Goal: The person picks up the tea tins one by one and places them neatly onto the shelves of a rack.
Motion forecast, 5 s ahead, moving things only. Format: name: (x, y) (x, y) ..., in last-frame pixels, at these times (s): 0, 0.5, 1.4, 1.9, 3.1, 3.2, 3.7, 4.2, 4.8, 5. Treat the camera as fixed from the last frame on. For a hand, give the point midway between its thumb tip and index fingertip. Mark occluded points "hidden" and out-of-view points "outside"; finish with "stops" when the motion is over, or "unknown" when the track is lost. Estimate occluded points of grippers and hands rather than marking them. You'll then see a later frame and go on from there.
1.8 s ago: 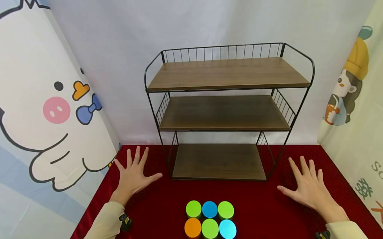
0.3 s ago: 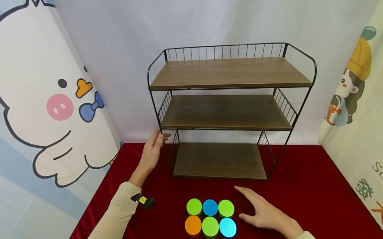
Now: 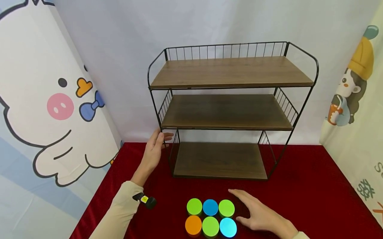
round green tea tin: (226, 209) (226, 209) (226, 210) (228, 208) (236, 185) (235, 183) (235, 171) (242, 154) (244, 132) (247, 124)
left hand: (165, 130) (167, 130) (166, 135) (166, 136) (168, 142) (168, 143) (168, 145) stops
right hand: (228, 198) (221, 201) (220, 204) (222, 203) (229, 182) (228, 180) (228, 169) (235, 154) (236, 134) (239, 127)

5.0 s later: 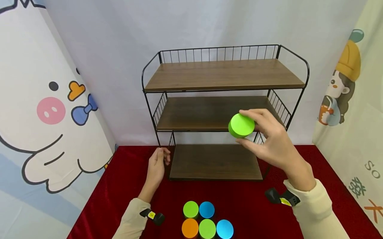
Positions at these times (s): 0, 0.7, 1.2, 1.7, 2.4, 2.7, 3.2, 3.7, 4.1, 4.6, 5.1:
round green tea tin: (241, 125) (264, 91) (270, 72) (267, 67) (267, 71) stops
right hand: (234, 129) (255, 96) (260, 77) (259, 73) (259, 75) (259, 75) (265, 75) (276, 90) (278, 116) (259, 148) (241, 177)

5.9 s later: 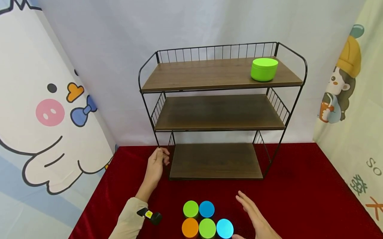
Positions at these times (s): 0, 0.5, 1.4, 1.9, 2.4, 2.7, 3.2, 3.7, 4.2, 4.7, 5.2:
round blue tea tin: (224, 229) (224, 229) (224, 229) (224, 229) (224, 229) (224, 229) (224, 229) (224, 230) (225, 230) (228, 224) (229, 211)
right hand: (230, 208) (227, 215) (220, 222) (219, 222) (215, 223) (215, 223) (214, 224) (213, 225) (215, 225) (219, 219) (220, 207)

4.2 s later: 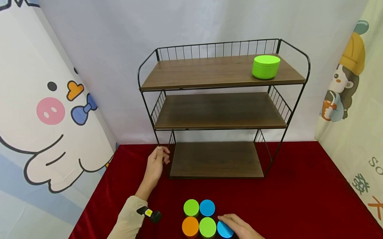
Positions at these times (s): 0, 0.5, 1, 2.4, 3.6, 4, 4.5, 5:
round blue tea tin: (226, 228) (228, 223) (230, 210) (222, 155) (198, 116) (193, 97) (191, 84) (187, 73)
right hand: (215, 224) (219, 217) (221, 205) (214, 154) (191, 118) (186, 100) (183, 87) (180, 77)

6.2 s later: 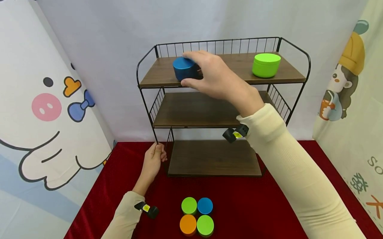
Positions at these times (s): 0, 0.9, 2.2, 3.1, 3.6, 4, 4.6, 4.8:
right hand: (180, 73) (188, 71) (215, 148) (210, 187) (212, 196) (210, 199) (206, 200) (204, 200)

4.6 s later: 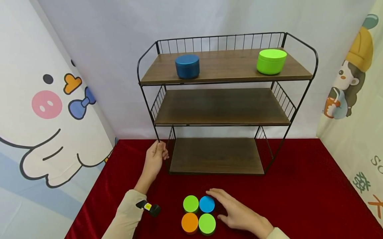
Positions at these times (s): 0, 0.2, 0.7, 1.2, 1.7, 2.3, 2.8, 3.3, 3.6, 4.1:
round blue tea tin: (206, 205) (206, 205) (206, 205) (207, 205) (210, 202) (214, 193) (221, 175) (234, 154) (239, 146) (248, 134)
right hand: (208, 199) (206, 199) (204, 199) (203, 200) (206, 197) (210, 189) (216, 172) (228, 153) (233, 145) (241, 135)

